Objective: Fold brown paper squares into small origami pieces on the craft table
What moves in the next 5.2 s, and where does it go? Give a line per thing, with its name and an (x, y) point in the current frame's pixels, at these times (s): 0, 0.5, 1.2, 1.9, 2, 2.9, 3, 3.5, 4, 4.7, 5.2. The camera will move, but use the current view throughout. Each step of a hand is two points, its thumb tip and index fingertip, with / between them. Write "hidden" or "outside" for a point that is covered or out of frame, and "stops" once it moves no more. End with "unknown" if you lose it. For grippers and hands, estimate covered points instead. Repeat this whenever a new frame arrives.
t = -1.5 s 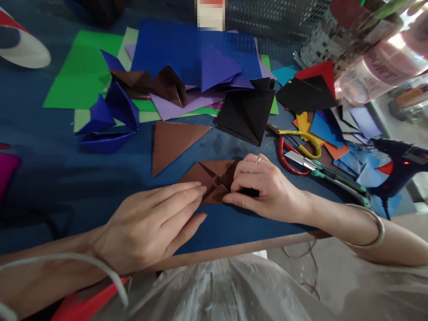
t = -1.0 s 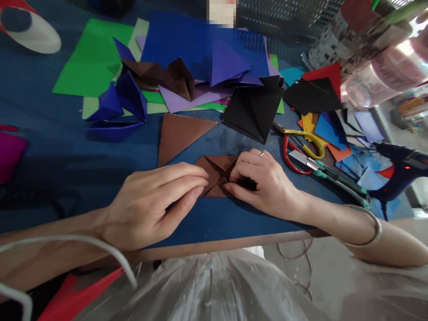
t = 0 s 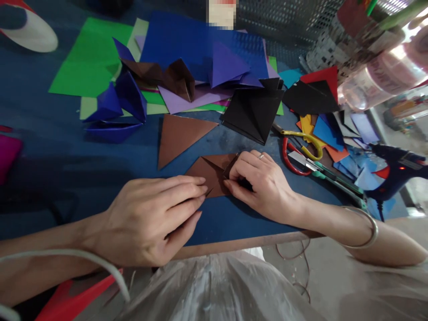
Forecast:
folded brown origami paper: (213, 175) (210, 174) (209, 173) (212, 172) (212, 171) (218, 172) (219, 172) (222, 172) (219, 178) (206, 155) (196, 165)
left hand: (197, 208)/(207, 201) (199, 207)/(208, 202) (200, 209)/(210, 198) (212, 217)/(215, 195) (211, 217)/(215, 195) (209, 217)/(217, 194) (209, 217)/(217, 195) (207, 206)/(218, 196) (210, 161)/(213, 153) (220, 147)/(200, 116) (223, 163)/(210, 140)
right hand: (228, 177)/(234, 184) (216, 187)/(227, 187) (217, 184)/(227, 187) (216, 183)/(228, 178) (216, 182)/(228, 171) (230, 185)/(234, 154) (234, 180)/(235, 154) (250, 162)/(243, 160) (230, 185)/(253, 182) (228, 164)/(233, 144) (214, 151)/(215, 147)

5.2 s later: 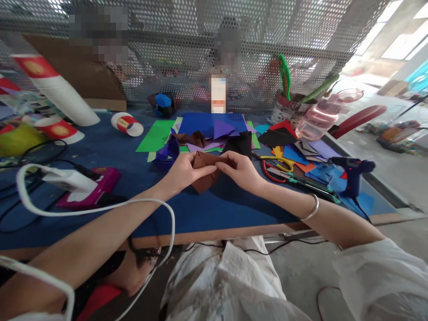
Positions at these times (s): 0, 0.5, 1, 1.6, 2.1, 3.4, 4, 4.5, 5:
folded brown origami paper: (206, 173) (209, 173) (208, 174) (207, 176) (208, 178) (209, 164) (210, 165) (208, 169) (212, 175)
left hand: (219, 167)/(213, 161) (219, 162)/(218, 164) (219, 168)/(215, 166) (219, 168)/(218, 165) (223, 170)/(220, 168) (221, 170)/(218, 162) (225, 173)/(220, 164) (222, 171)/(218, 162) (224, 172)/(222, 168)
right hand: (214, 164)/(216, 164) (220, 170)/(225, 171) (220, 170)/(222, 165) (226, 169)/(219, 167) (222, 173)/(224, 171) (225, 165)/(225, 165) (228, 169)/(229, 168) (222, 166)/(228, 170) (225, 164)/(235, 172)

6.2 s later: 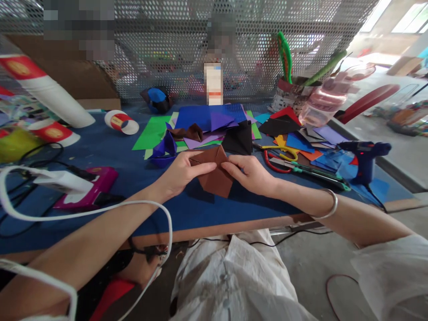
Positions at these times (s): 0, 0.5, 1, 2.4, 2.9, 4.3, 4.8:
folded brown origami paper: (214, 171) (208, 158) (213, 174) (214, 174) (214, 173) stops
left hand: (221, 166)/(220, 161) (212, 153)/(211, 151) (210, 153)/(205, 146) (208, 191)/(214, 194) (208, 192)/(216, 189) (210, 200)/(215, 194) (214, 198)/(224, 187)
right hand: (221, 164)/(236, 174) (233, 160)/(223, 152) (226, 175)/(215, 177) (223, 176)/(227, 178) stops

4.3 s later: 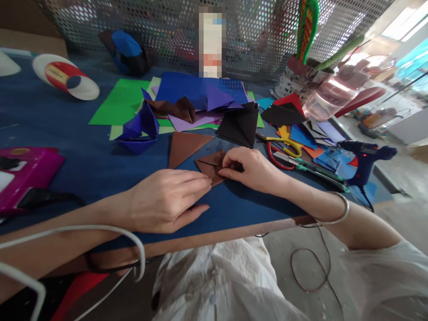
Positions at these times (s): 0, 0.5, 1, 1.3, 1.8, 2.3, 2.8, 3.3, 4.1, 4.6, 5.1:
folded brown origami paper: (211, 167) (213, 163) (213, 164) (212, 163) (213, 163) (216, 163) (218, 164) (218, 163) (218, 166) (220, 165) (213, 154)
left hand: (207, 203)/(213, 194) (212, 200)/(223, 186) (215, 205)/(223, 185) (211, 208)/(222, 185) (208, 211)/(225, 185) (208, 209)/(223, 184) (208, 209)/(225, 185) (212, 207)/(223, 186) (205, 208)/(220, 193) (216, 151)/(219, 141) (231, 137)/(223, 136)
right hand: (221, 172)/(225, 171) (221, 172)/(225, 171) (222, 173)/(226, 164) (222, 173)/(226, 165) (224, 172)/(226, 165) (227, 170)/(234, 169) (231, 171)/(232, 163) (218, 178)/(226, 161) (232, 172)/(230, 157) (237, 162)/(231, 161) (232, 135)/(224, 142)

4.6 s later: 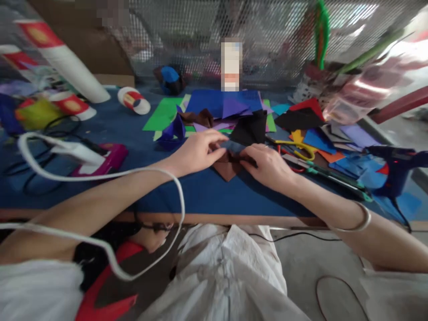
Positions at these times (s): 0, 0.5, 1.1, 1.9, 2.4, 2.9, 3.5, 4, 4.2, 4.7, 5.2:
folded brown origami paper: (227, 165) (220, 154) (221, 140) (226, 149) (215, 152) (221, 143) (221, 146) (219, 148) (222, 142) (226, 135) (233, 138)
left hand: (224, 152)/(228, 145) (231, 140)/(229, 140) (219, 131)/(217, 131) (221, 147)/(223, 123) (218, 135)/(214, 142) (220, 137)/(215, 139) (222, 140)/(219, 142) (222, 138)/(219, 141) (222, 145)/(221, 140) (220, 145)/(219, 139) (222, 148)/(220, 131)
right hand: (243, 163)/(238, 162) (235, 139)/(230, 145) (223, 146)/(225, 145) (227, 154)/(226, 145) (227, 161)/(231, 161) (230, 152)/(233, 153) (226, 155)/(229, 158) (227, 156)/(229, 158) (231, 148)/(233, 152) stops

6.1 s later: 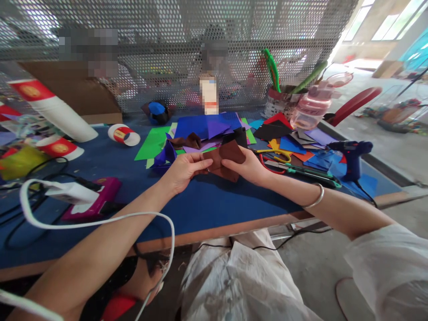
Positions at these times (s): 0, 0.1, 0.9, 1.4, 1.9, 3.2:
folded brown origami paper: (225, 160) (226, 161) (224, 160) (224, 162) (224, 164) (221, 153)
right hand: (221, 163)/(220, 152) (222, 162)/(220, 152) (221, 161)/(220, 153) (224, 159)/(220, 150) (223, 159)/(218, 147) (219, 162)/(223, 164)

